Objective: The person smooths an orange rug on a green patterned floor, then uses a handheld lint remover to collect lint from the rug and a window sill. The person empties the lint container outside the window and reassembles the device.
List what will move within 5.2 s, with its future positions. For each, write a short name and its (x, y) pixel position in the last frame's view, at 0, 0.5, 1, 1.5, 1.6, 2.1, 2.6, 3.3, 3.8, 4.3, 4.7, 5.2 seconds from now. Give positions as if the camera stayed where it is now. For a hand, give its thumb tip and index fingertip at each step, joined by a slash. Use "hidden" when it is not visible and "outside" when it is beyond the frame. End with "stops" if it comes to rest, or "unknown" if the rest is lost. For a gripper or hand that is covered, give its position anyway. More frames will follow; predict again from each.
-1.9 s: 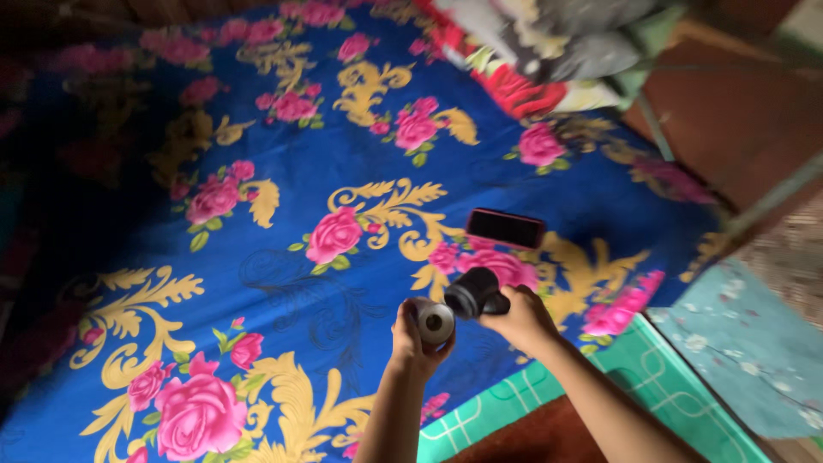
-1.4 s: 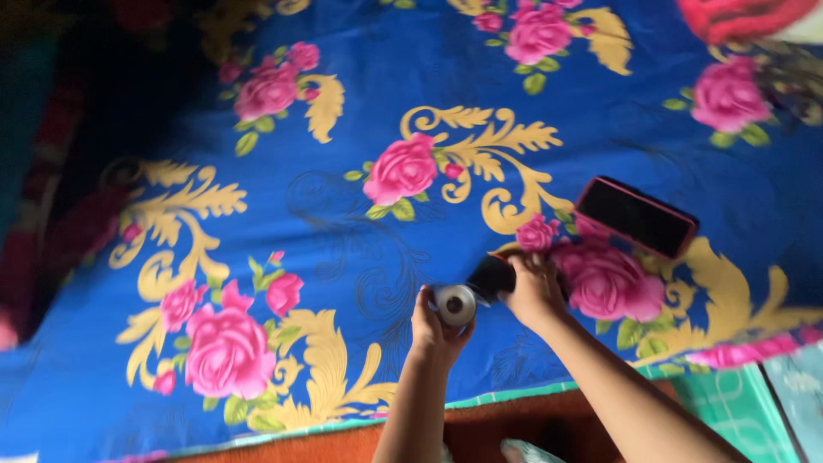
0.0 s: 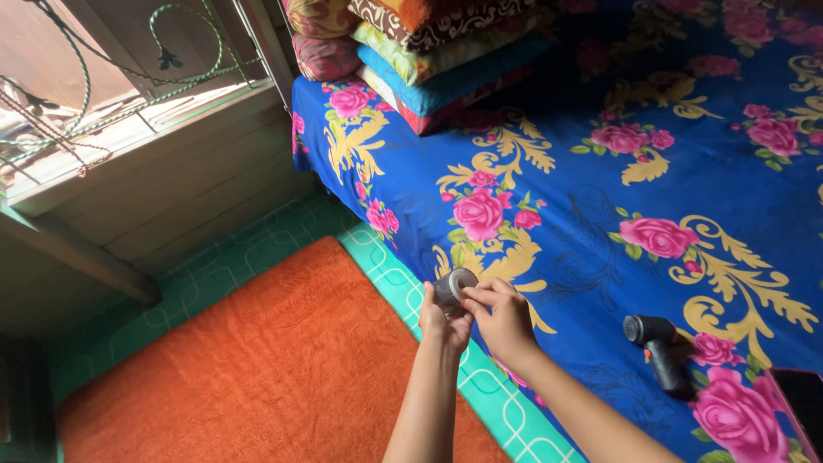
black handheld lint remover body: (656, 340) (656, 340) (656, 340) (656, 340) (656, 340) (656, 340) (656, 340) (656, 340) (656, 340) (656, 340) (644, 371) (633, 381)
translucent grey lint container: (454, 288) (442, 289) (441, 292) (441, 299) (440, 299) (433, 283) (450, 286) (531, 294) (600, 310) (614, 328) (612, 331) (600, 319)
left hand: (422, 285)/(451, 279) (413, 283)/(446, 283) (415, 284)/(445, 286) (420, 289)/(444, 292) (417, 284)/(437, 288) (409, 269)/(405, 288) (426, 272)/(432, 280) (510, 274)/(528, 281) (585, 286)/(594, 295) (598, 302)/(588, 311) (603, 304)/(591, 315) (600, 294)/(572, 312)
right hand: (466, 304)/(465, 291) (445, 299)/(448, 295) (440, 295)/(446, 296) (438, 300)/(445, 304) (439, 301)/(444, 304) (431, 304)/(437, 294) (447, 308)/(454, 296) (540, 307)/(541, 302) (609, 319)/(608, 316) (700, 344)/(693, 342) (645, 365)/(665, 353) (613, 380)/(669, 379)

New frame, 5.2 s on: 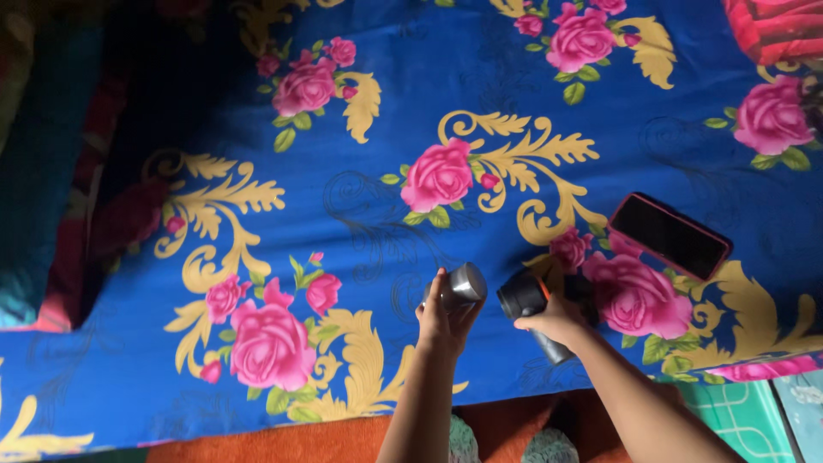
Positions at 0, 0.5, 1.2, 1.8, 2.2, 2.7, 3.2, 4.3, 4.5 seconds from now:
black handheld lint remover body: (529, 298) (605, 226) (664, 224) (639, 205) (617, 221) (546, 269) (536, 277) (527, 300) (527, 300)
translucent grey lint container: (462, 286) (552, 234) (610, 222) (581, 205) (564, 226) (503, 274) (503, 280) (490, 310) (490, 310)
left hand: (441, 271)/(435, 294) (510, 212)/(515, 225) (582, 176)/(543, 209) (558, 168)/(519, 203) (536, 192)/(521, 218) (496, 260)/(461, 266) (496, 259)/(457, 254) outside/(803, 145) (745, 205)/(683, 185)
right hand: (517, 322)/(551, 271) (584, 246)/(597, 218) (641, 228)/(666, 203) (610, 209)/(634, 195) (587, 225)/(612, 216) (532, 273)/(541, 271) (547, 265)/(558, 253) outside outside

